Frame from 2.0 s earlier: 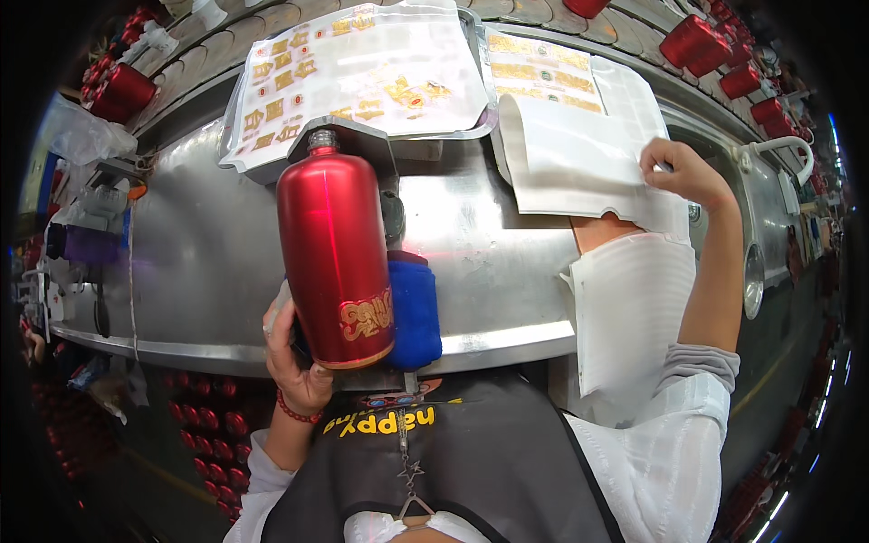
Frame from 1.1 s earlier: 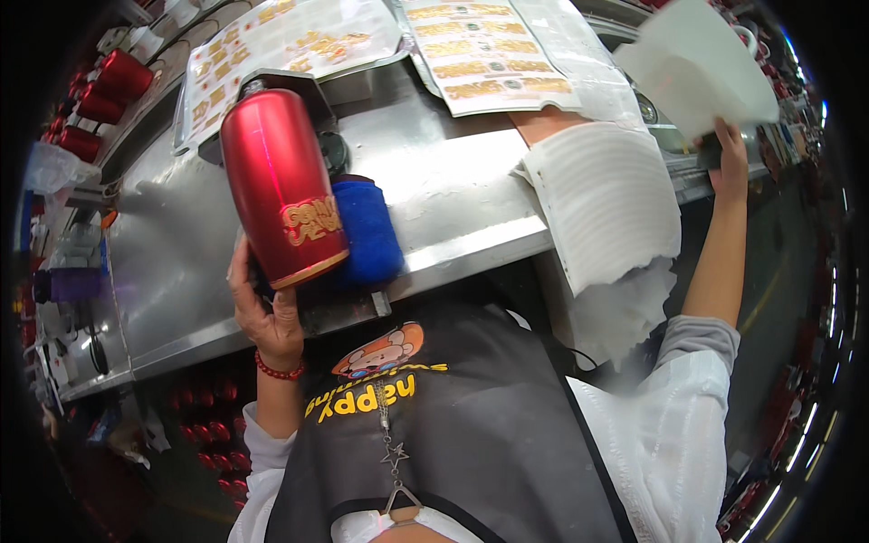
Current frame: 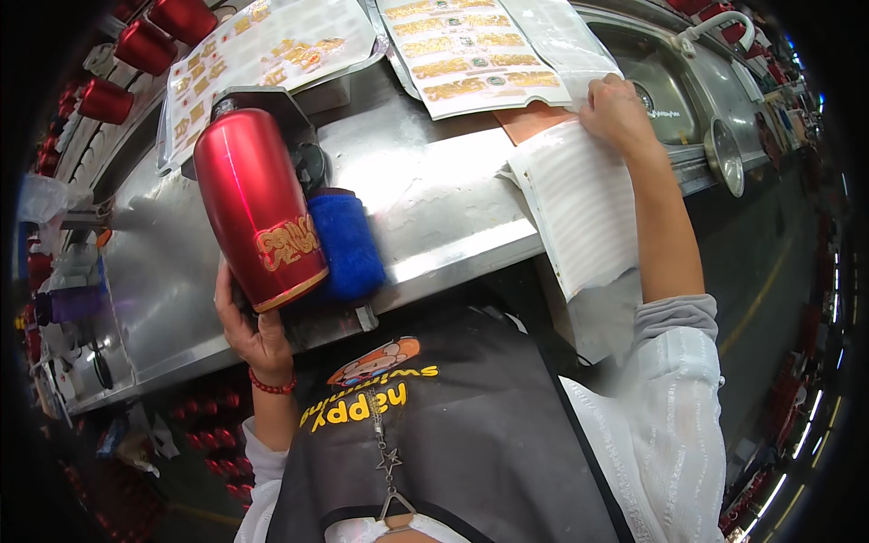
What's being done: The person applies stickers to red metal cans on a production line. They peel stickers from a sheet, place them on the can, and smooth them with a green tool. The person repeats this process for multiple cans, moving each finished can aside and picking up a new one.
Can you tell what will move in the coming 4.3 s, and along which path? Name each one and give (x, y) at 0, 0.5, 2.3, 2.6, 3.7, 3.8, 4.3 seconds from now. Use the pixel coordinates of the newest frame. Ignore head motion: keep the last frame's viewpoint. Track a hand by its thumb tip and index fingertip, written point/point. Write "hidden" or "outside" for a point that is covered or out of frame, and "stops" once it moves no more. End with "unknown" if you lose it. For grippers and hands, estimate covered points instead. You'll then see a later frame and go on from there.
white cover sheet with torn edge: (581, 204) (581, 204) (581, 204) (594, 198) (610, 202) (616, 203) (714, 271)
left hand: (264, 306)/(223, 259) (270, 306)/(229, 263) (524, 178)/(500, 160) (521, 163)/(498, 154) (511, 146)/(510, 148) (510, 146)/(508, 148) (511, 150)/(498, 136)
right hand: (587, 106)/(594, 95) (615, 91)/(614, 86) (690, 254)/(692, 249) (663, 180)/(655, 159) (628, 221)/(631, 219) (634, 232)/(637, 229) (740, 310)/(743, 301)

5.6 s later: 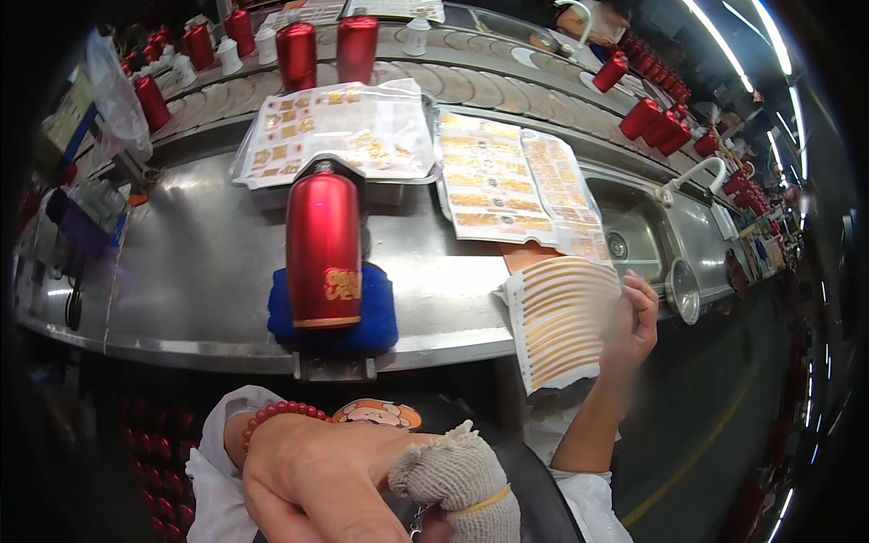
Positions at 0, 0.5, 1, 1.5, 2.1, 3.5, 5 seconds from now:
green scraper tool: hidden hidden hidden hidden hidden (454, 162) (400, 202)
gold square-emblem text sticker: hidden hidden hidden hidden hidden (402, 171) (349, 231)
left hand: outside outside outside/(205, 542) (194, 356)/(209, 320) (238, 319)/(248, 290) (388, 185)/(377, 188) (354, 332)/(286, 244)
right hand: (623, 299)/(621, 290) (469, 278)/(458, 270) (509, 243)/(493, 228) (603, 218)/(601, 232) (610, 255)/(611, 263) (416, 160)/(421, 160) (353, 212)/(372, 205)

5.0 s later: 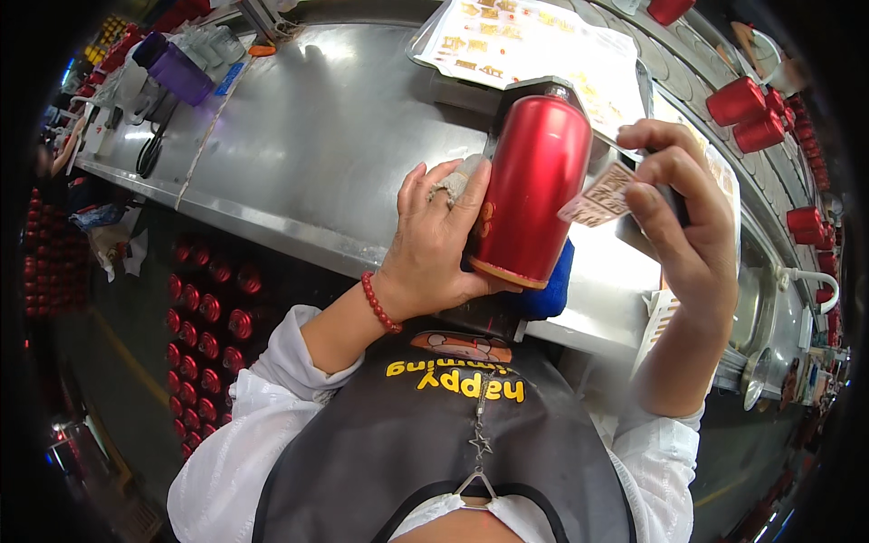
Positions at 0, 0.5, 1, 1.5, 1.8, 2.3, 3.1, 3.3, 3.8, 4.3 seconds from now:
green scraper tool: (672, 204) (606, 174) (606, 178) (605, 185) (605, 190) (597, 198) (601, 196) (624, 194) (610, 240) (560, 121)
gold square-emblem text sticker: (599, 195) (550, 175) (551, 181) (550, 178) (549, 177) (545, 176) (545, 176) (544, 175) (551, 174) (553, 177)
left hand: (515, 283)/(483, 158) (474, 294)/(492, 276) (533, 180)/(507, 108) (538, 164)/(506, 103) (540, 152)/(510, 102) (543, 160)/(512, 110) (540, 162)/(505, 109) (538, 160)/(508, 106) (522, 207)/(548, 143) (503, 159)/(503, 84)
right hand: (619, 181)/(633, 182) (566, 158)/(582, 158) (568, 161)/(584, 166) (584, 178)/(589, 139) (559, 208)/(574, 154) (544, 223)/(560, 166) (560, 217)/(582, 157) (595, 191)/(615, 153) (598, 240)/(609, 229) (556, 121)/(568, 108)

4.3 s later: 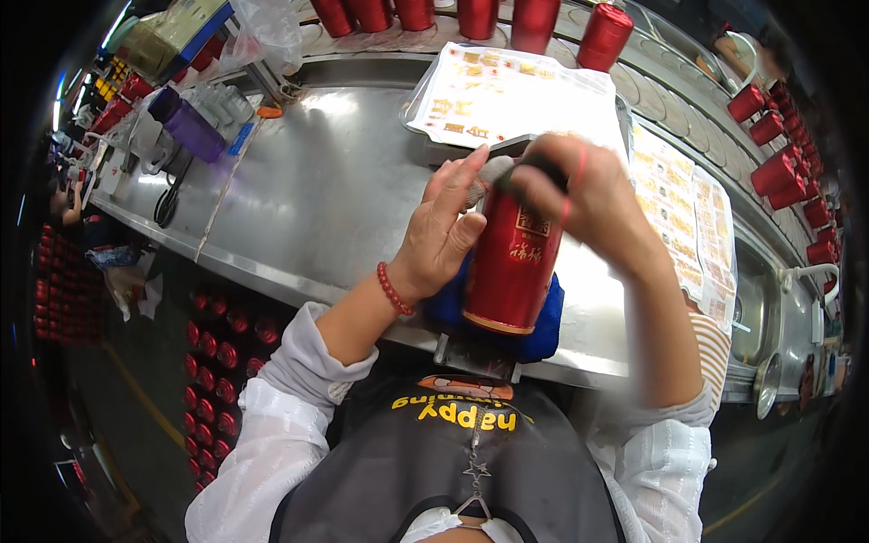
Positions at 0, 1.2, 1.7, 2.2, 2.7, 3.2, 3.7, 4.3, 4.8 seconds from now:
red metal bottle: (513, 247) (511, 245) (534, 233) (251, 394) (276, 389) (283, 385) (281, 382) hidden hidden
red metal bottle: hidden hidden hidden hidden hidden hidden (611, 47) (686, 59) (508, 288)
green scraper tool: (532, 179) (561, 227) (571, 298) (500, 341) (453, 323) (591, 252) hidden hidden (577, 269)
gold square-emblem text sticker: (530, 232) (523, 235) (554, 208) (251, 314) hidden hidden hidden hidden hidden
left hand: (482, 222)/(481, 150) (500, 269)/(527, 208) (552, 138)/(558, 154) (113, 310)/(132, 281) (267, 377)/(260, 382) (284, 381)/(280, 393) (252, 360)/(241, 353) (349, 215)/(350, 177) (508, 211)/(536, 232)
right hand: (529, 181)/(539, 166) (547, 222)/(555, 209) (564, 310)/(572, 268) (477, 365)/(501, 285) (438, 331)/(435, 273) (598, 231)/(577, 214) (585, 0)/outside (694, 22)/(704, 27) (586, 199)/(548, 194)

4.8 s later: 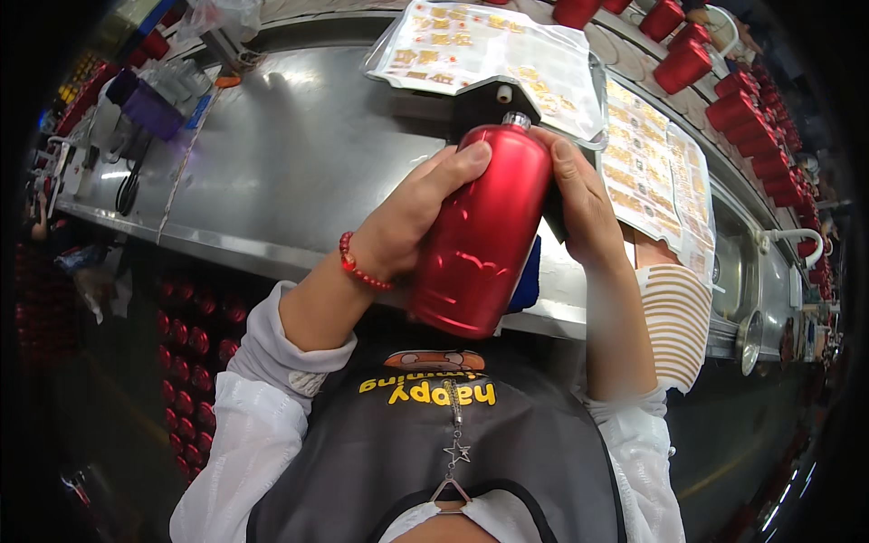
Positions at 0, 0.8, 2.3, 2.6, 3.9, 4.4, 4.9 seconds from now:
red metal bottle: (482, 228) (489, 183) stops
green scraper tool: (554, 210) hidden hidden hidden hidden (568, 138) (568, 138)
gold two-character sticker: hidden hidden (573, 54) (567, 10) (576, 188) (517, 176) (511, 172)
left hand: (479, 145)/(509, 170) (449, 117)/(466, 117) (432, 128)/(457, 126) (494, 45)/(482, 33) (477, 274)/(446, 162) (483, 285)/(453, 159) (477, 275)/(457, 153)
right hand: (561, 136)/(520, 135) (589, 106)/(570, 94) (587, 35)/(591, 31) outside (606, 163)/(611, 164) (531, 118)/(540, 128) (533, 50)/(541, 49)

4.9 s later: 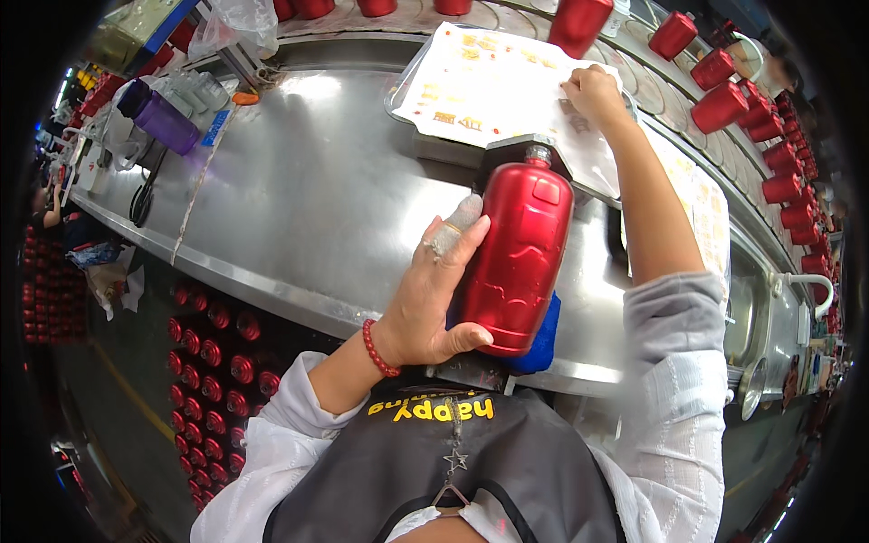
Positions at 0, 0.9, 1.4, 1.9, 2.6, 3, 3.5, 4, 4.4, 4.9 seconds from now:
green scraper tool: (600, 211) (600, 210) (588, 197) (586, 199) (582, 200) (582, 202) hidden hidden hidden hidden
gold two-character sticker: (538, 244) (529, 237) (529, 236) (528, 238) (526, 239) (526, 240) (527, 240) (524, 234) (523, 238) (521, 242)
left hand: (495, 348)/(484, 218) (517, 258)/(490, 178) (530, 273)/(489, 175) (529, 268)/(490, 174) unknown
right hand: (564, 83)/(571, 82) (560, 192)/(569, 194) (554, 186)/(563, 185) (553, 186)/(563, 184) (548, 186)/(565, 191) (549, 190)/(566, 192) (572, 183)/(573, 167) (544, 262)/(564, 199) (529, 274)/(564, 199) (526, 277)/(564, 200)

